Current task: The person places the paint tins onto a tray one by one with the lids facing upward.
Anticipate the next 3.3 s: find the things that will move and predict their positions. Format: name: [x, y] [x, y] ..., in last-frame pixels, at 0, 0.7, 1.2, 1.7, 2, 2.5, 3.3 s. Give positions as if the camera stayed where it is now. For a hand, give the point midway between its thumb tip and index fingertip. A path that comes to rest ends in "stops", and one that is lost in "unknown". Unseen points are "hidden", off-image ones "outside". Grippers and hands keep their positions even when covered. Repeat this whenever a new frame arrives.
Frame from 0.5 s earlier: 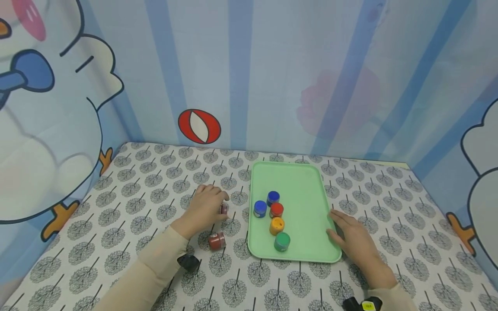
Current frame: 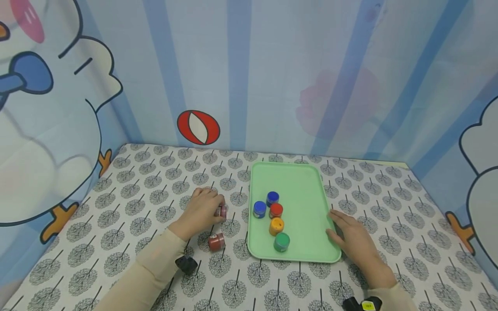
crimson-lidded paint tin: [222, 211] [225, 210] [233, 213] [246, 216] [251, 219] [254, 221] [258, 223]
left hand: [225, 210] [230, 208] [235, 210] [247, 212] [251, 215] [255, 217] [257, 219]

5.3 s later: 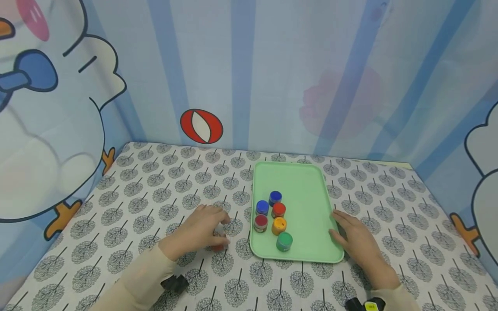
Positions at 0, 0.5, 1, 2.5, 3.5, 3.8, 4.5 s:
reddish-brown paint tin: [219, 246] [220, 240] [221, 239] [241, 238] [258, 238] stops
left hand: [231, 227] [228, 238] [227, 236] [245, 232] [259, 232] stops

